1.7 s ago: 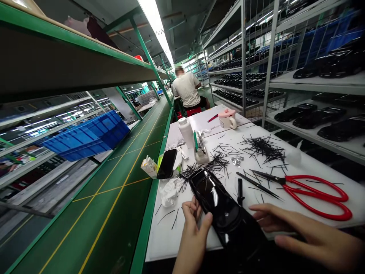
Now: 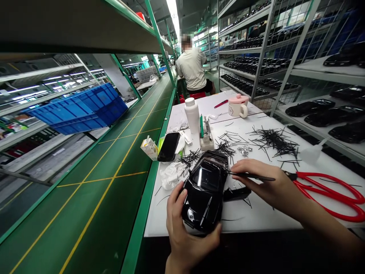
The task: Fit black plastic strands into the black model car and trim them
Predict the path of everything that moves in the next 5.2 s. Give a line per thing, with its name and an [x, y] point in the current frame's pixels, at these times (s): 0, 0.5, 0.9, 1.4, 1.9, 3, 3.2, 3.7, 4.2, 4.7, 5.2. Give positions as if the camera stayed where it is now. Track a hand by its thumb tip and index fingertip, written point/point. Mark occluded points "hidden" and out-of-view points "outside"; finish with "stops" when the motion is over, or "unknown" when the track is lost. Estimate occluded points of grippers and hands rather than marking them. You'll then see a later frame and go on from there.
black model car: [206, 190] [204, 192] [206, 192] [209, 188] [215, 184] [210, 186] [207, 189] stops
black tweezers: [252, 176] [248, 176] [245, 180] [254, 186] [271, 193] [263, 172] stops
tiny silver part: hidden hidden hidden hidden hidden hidden hidden hidden hidden [238, 144] [228, 163]
left hand: [212, 218]/[185, 190] [208, 221]/[185, 194] [203, 225]/[189, 200] [201, 223]/[195, 190] [213, 188]/[223, 176] [225, 178]/[227, 167] [225, 175]/[225, 162] [227, 175]/[225, 163] [228, 173]/[226, 163] [226, 168]/[224, 159] [229, 168]/[228, 161]
right hand: [236, 178]/[232, 175] [234, 179]/[230, 179] [231, 188]/[228, 187] [238, 193]/[235, 192] [248, 200]/[245, 196] [262, 178]/[269, 178] [250, 149]/[254, 152] [242, 143]/[244, 143] [238, 144]/[243, 144] [236, 147]/[241, 150] [229, 163]/[233, 169]

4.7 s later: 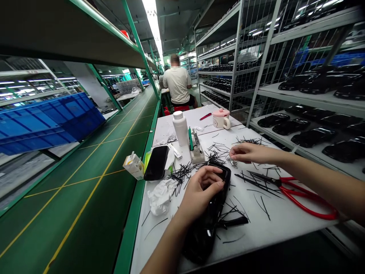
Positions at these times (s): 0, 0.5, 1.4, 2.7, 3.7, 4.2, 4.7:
tiny silver part: [230, 156] [228, 178] [227, 179] [229, 189] [224, 192] [231, 202] [226, 208]
left hand: [226, 183]/[221, 174] [229, 183]/[226, 176] [229, 182]/[224, 176] [229, 191]/[220, 191] [224, 196]/[221, 195] [220, 199]/[222, 193] [218, 199]/[220, 192]
right hand: [229, 159]/[233, 162] [229, 178]/[232, 183] [227, 183]/[230, 181] [229, 191]/[230, 184] [227, 196]/[225, 195] [232, 202]/[232, 208] [228, 208]/[227, 214]

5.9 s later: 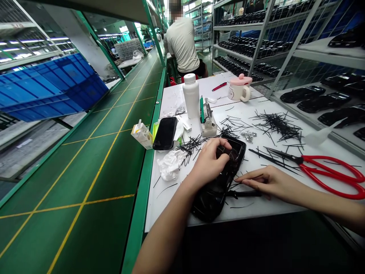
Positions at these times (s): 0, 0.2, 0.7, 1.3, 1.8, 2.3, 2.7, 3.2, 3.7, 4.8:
tiny silver part: [234, 180] [233, 180] [228, 181] [227, 182] [240, 183] [244, 178] [245, 176] [243, 177] [244, 178] [246, 173]
left hand: [224, 156]/[229, 150] [224, 156]/[229, 150] [223, 156]/[229, 151] [224, 156]/[230, 151] [234, 176]/[245, 169] [235, 170]/[243, 169] [240, 175]/[250, 174] [232, 168]/[238, 164] [229, 169]/[237, 164] [247, 176]/[243, 174]
right hand: [241, 184]/[235, 183] [241, 183]/[234, 181] [237, 184]/[229, 183] [236, 186]/[228, 185] [246, 180]/[241, 187] [252, 175]/[242, 180] [251, 175]/[246, 182] [251, 175]/[244, 182] [251, 176]/[244, 182] [253, 171]/[245, 179]

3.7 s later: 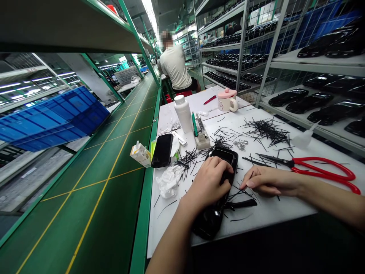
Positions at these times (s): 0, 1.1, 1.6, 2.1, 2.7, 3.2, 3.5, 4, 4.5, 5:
red-handled scissors: [310, 169] [310, 169] [309, 169] [312, 164] [290, 192] [288, 193] [288, 193] [287, 195] [297, 166] [302, 168]
translucent glue bottle with nozzle: [303, 140] [303, 140] [303, 140] [303, 140] [303, 140] [303, 140] [303, 140] [303, 140] [303, 140] [297, 132]
tiny silver part: [240, 189] [240, 184] hidden hidden [237, 174] [237, 174] [237, 174] [237, 174] hidden hidden
left hand: [225, 181]/[231, 175] [240, 187]/[236, 186] [234, 179]/[228, 180] [231, 175]/[226, 177] [233, 175]/[226, 177] [233, 175]/[226, 177] [234, 176]/[226, 178] [234, 176]/[226, 179] [232, 176]/[226, 178] [226, 173]/[220, 174]
right hand: [245, 187]/[241, 193] [246, 182]/[242, 190] [294, 161]/[287, 156] [319, 168]/[309, 153] [292, 201]/[278, 179] [288, 202]/[275, 180] [288, 203]/[276, 181] [288, 203]/[272, 182] [303, 169]/[293, 160] [288, 135]/[290, 128]

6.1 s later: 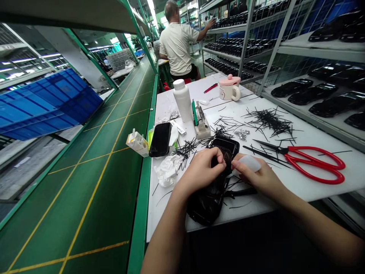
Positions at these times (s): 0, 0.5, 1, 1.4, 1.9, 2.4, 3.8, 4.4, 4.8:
black tweezers: [266, 157] [266, 157] [266, 157] [266, 157] [264, 153] [277, 148] [256, 168] stops
translucent glue bottle with nozzle: [249, 164] [249, 164] [325, 139] [311, 125] [312, 130] stops
tiny silver part: hidden hidden hidden hidden hidden [234, 160] [228, 181] hidden hidden
left hand: [223, 165]/[220, 166] [223, 165]/[219, 166] [222, 164]/[218, 165] [221, 161]/[216, 162] [226, 159]/[218, 161] [231, 162]/[221, 164] [222, 154]/[216, 156] unknown
right hand: [231, 163]/[235, 172] [231, 162]/[237, 172] [293, 131]/[281, 130] [303, 128]/[304, 123] [269, 155]/[266, 155] [261, 155]/[258, 150] [247, 175]/[244, 175] [243, 175]/[238, 173] [244, 175]/[238, 173]

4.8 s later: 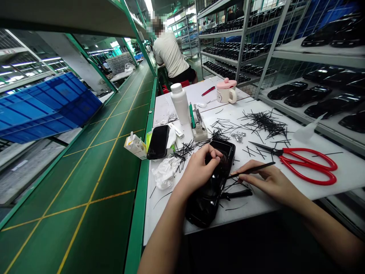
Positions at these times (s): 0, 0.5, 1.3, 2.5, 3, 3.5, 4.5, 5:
black tweezers: [251, 170] [249, 169] [248, 169] [244, 164] [239, 162] [233, 165] [238, 163] [238, 164]
right hand: [239, 177]/[234, 175] [238, 176]/[233, 175] [236, 175]/[232, 176] [234, 172]/[231, 173] [230, 172]/[228, 172] stops

